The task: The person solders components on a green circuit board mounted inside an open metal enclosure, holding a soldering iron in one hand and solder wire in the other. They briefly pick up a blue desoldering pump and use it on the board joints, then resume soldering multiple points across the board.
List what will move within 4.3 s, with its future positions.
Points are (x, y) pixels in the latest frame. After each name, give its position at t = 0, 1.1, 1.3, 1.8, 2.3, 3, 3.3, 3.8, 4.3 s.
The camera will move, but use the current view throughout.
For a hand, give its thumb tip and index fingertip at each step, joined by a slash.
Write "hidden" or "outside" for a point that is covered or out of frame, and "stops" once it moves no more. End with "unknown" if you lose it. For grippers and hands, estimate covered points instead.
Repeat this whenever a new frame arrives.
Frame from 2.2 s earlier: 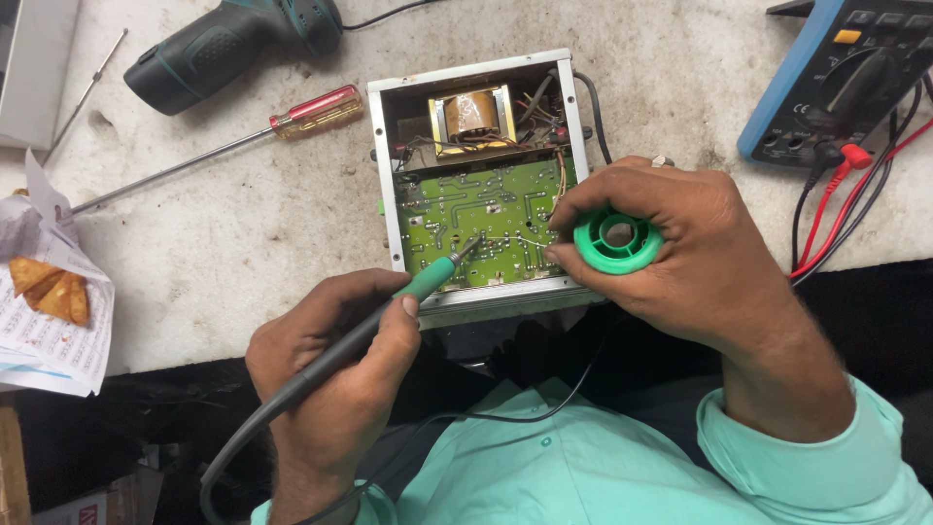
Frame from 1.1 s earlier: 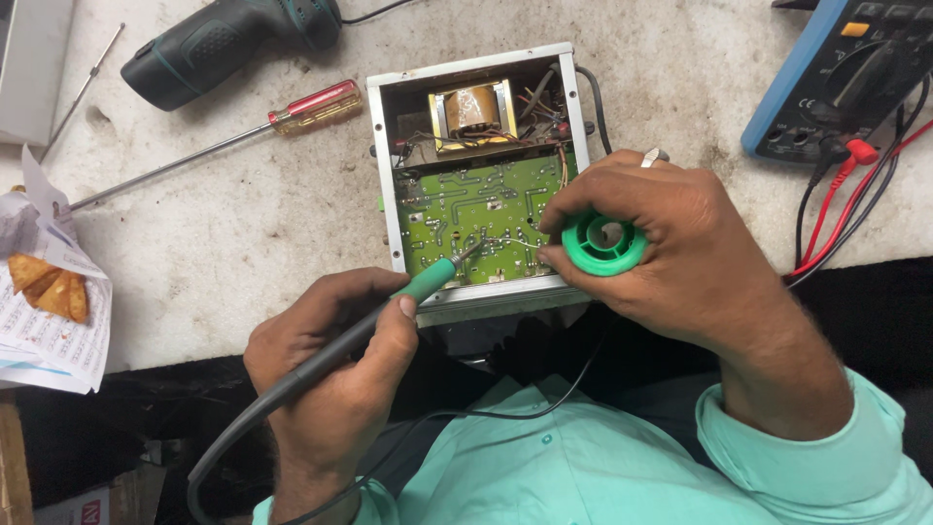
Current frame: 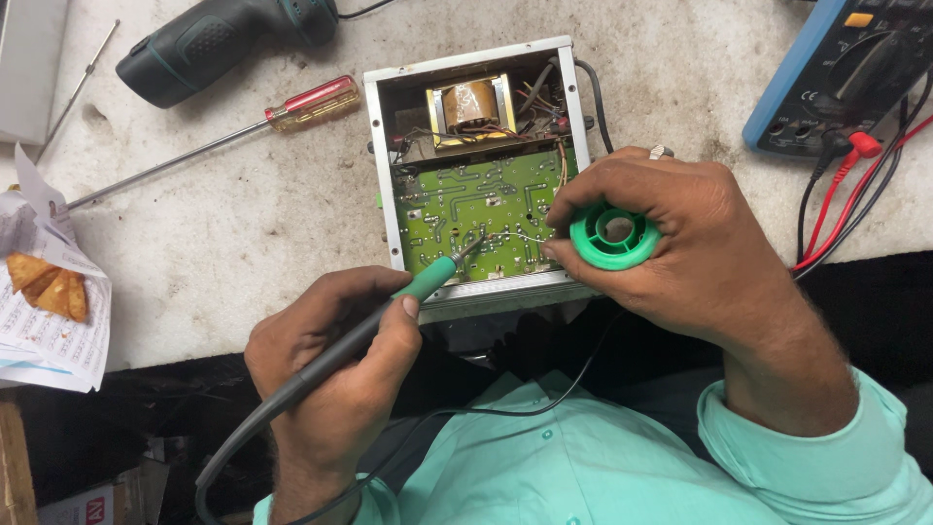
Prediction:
soldering iron with green and black handle: (402, 299) (396, 298) (398, 301) (400, 302) (400, 298) (400, 298) (392, 304) (389, 297) (377, 285)
green solder wire spool: (615, 233) (614, 236) (614, 236) (607, 240) (599, 241) (611, 240) (600, 235) (582, 228) (579, 228)
left hand: (403, 304)/(398, 278) (397, 299)/(389, 277) (398, 301)/(389, 279) (399, 304)/(394, 280) (399, 302)/(395, 275) (401, 303)/(396, 277) (389, 304)/(384, 280) (390, 298)/(383, 276) (375, 289)/(373, 263)
right hand: (553, 255)/(560, 221) (551, 256)/(557, 221) (553, 255)/(558, 221) (546, 261)/(556, 228) (541, 263)/(546, 229) (547, 262)/(557, 226) (535, 253)/(548, 226) (522, 253)/(533, 224) (521, 258)/(531, 229)

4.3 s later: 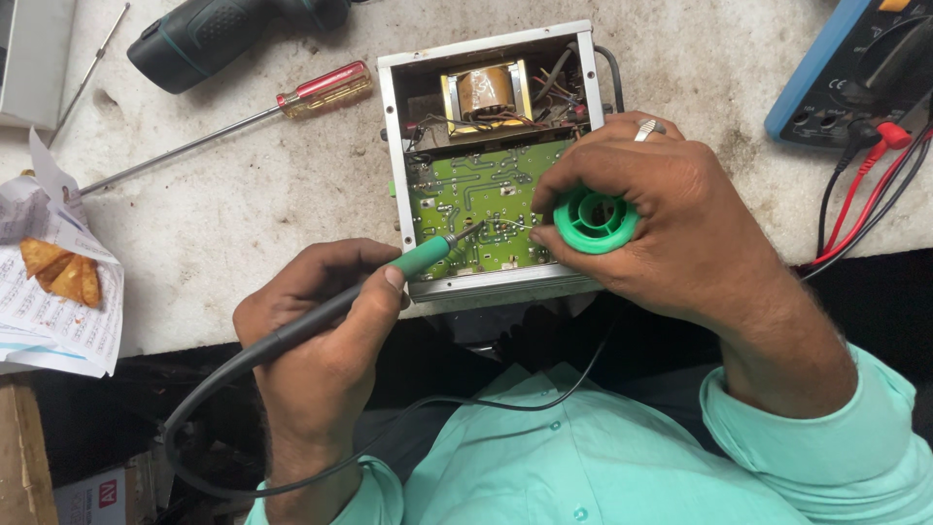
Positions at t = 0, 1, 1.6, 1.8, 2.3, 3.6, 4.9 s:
green solder wire spool: (596, 217) (612, 222) (601, 226) (599, 227) (590, 228) (586, 235) (750, 163)
left hand: (389, 276)/(386, 251) (390, 275)/(388, 252) (387, 283)/(382, 261) (389, 282)/(384, 260) (396, 286)/(387, 264) stops
right hand: (536, 247)/(547, 218) (550, 245)/(559, 220) (539, 251)/(550, 225) (537, 253)/(551, 224) (534, 253)/(546, 228) (533, 260)/(542, 229) (685, 181)/(721, 121)

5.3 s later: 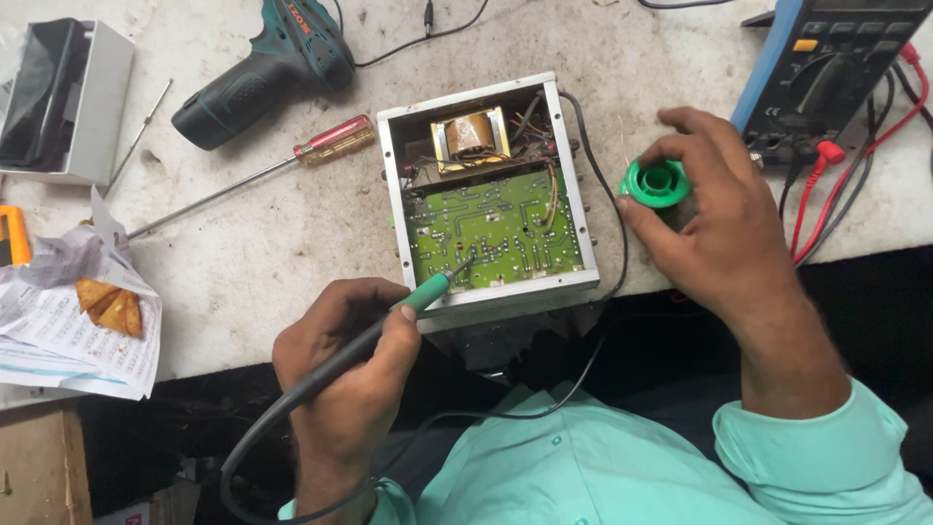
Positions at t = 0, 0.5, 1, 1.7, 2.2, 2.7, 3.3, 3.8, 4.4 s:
soldering iron with green and black handle: (404, 309) (571, 339) (777, 277) (737, 274) (524, 342) (308, 343) (183, 406) (376, 404) (504, 411)
blue desoldering pump: hidden outside outside outside outside outside (478, 161) (607, 451) (584, 439)
left hand: (402, 311)/(401, 296) (546, 404)/(557, 353) (152, 312)/(113, 318) (497, 383)/(496, 377) (557, 369)/(559, 361) (433, 347)/(438, 334) (310, 395)/(311, 363) (462, 455)/(442, 470) (571, 452)/(572, 435)
right hand: (625, 203)/(653, 154) (567, 438)/(540, 365) (725, 315)/(711, 292) (693, 325)/(694, 295) (584, 343)/(600, 331) outside (561, 163)/(538, 78) (619, 422)/(614, 388) (587, 427)/(582, 405)

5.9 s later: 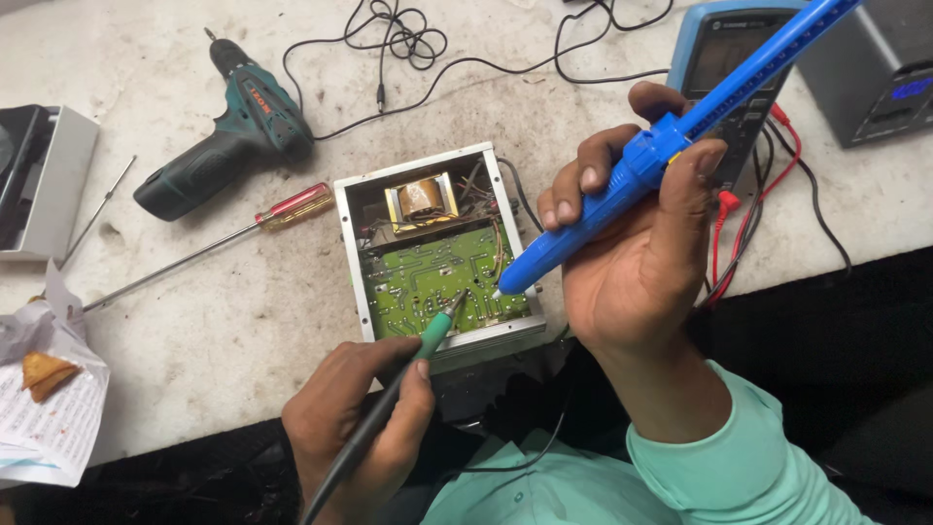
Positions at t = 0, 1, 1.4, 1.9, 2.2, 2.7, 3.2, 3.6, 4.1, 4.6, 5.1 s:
soldering iron with green and black handle: (421, 356) (427, 361) (427, 361) (432, 361) (399, 358) (326, 426) (203, 457) (425, 372) (429, 361) stops
blue desoldering pump: (659, 149) (617, 162) (616, 163) (608, 187) (730, 199) (543, 469) (553, 449) (836, 325) (837, 307) (791, 216) (646, 186)
left hand: (418, 368)/(409, 345) (430, 372)/(419, 347) (429, 374)/(420, 348) (431, 376)/(422, 351) (398, 373)/(387, 341) (351, 497)/(355, 432) (257, 494)/(240, 389) (440, 372)/(423, 340) (442, 359)/(427, 332) (447, 360)/(430, 333) (449, 367)/(437, 341)
right hand: (718, 171)/(634, 130) (664, 167)/(604, 137) (642, 176)/(599, 134) (614, 206)/(587, 174) (766, 237)/(691, 180) (511, 481)/(525, 446) (528, 467)/(539, 434) (896, 399)/(812, 271) (883, 385)/(812, 278) (845, 286)/(757, 210) (698, 219)/(636, 168)

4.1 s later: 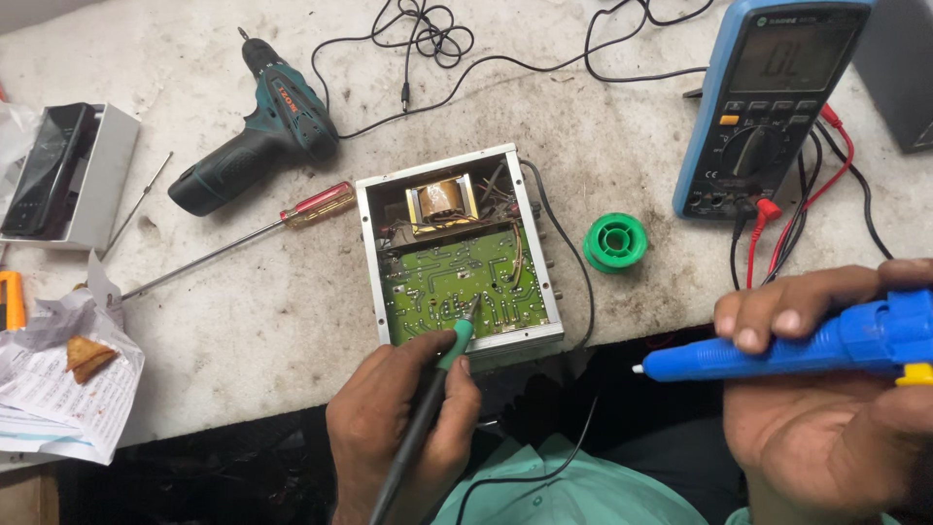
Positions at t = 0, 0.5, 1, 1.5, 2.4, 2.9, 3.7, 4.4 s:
soldering iron with green and black handle: (446, 365) (448, 364) (450, 368) (452, 366) (454, 366) (338, 380) (254, 467) (436, 368)
blue desoldering pump: (889, 332) (840, 231) (678, 195) (663, 194) (614, 193) (768, 345) (564, 464) (836, 250)
left hand: (459, 363)/(445, 335) (464, 364)/(448, 336) (465, 371)/(455, 346) (465, 368)/(452, 347) (467, 374)/(456, 349) (374, 420)/(356, 350) (341, 499)/(373, 434) (446, 376)/(435, 346)
right hand: outside/(861, 298) (899, 312)/(801, 223) (733, 232)/(668, 174) (714, 230)/(653, 178) (618, 211)/(603, 170) (670, 355)/(700, 337) (531, 475)/(546, 442) (877, 334)/(807, 221)

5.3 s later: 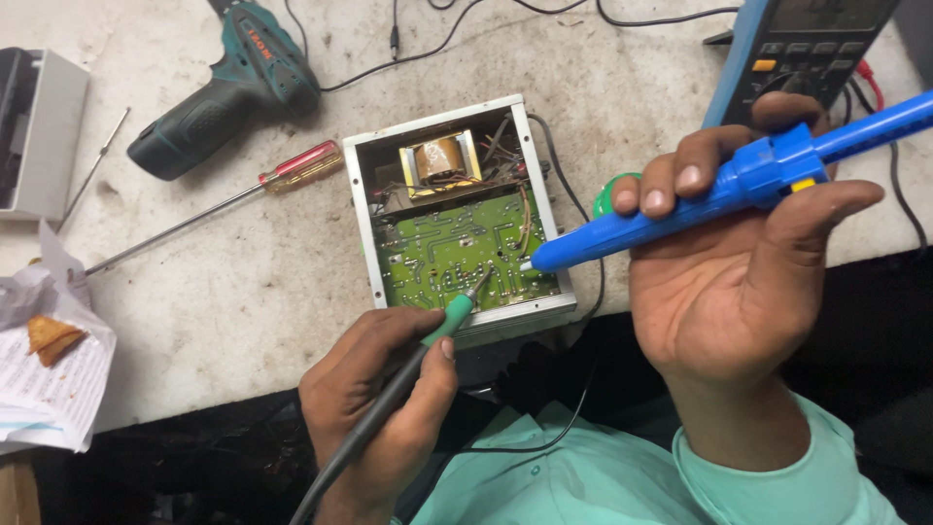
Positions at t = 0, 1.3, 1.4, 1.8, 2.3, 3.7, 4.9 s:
soldering iron with green and black handle: (433, 338) (436, 336) (437, 337) (438, 338) (316, 414) (433, 358) (443, 347)
blue desoldering pump: (777, 166) (710, 185) (708, 189) (699, 178) (694, 391) (890, 217) (739, 159)
left hand: (446, 344)/(438, 315) (448, 342)/(443, 318) (448, 345)/(443, 318) (449, 346)/(443, 320) (385, 453)/(363, 375) (440, 361)/(432, 331) (458, 353)/(446, 327)
right hand: (844, 246)/(750, 158) (772, 235)/(689, 172) (762, 244)/(685, 178) (742, 203)/(678, 167) (623, 407)/(651, 376) outside/(856, 218) (816, 179)/(718, 154)

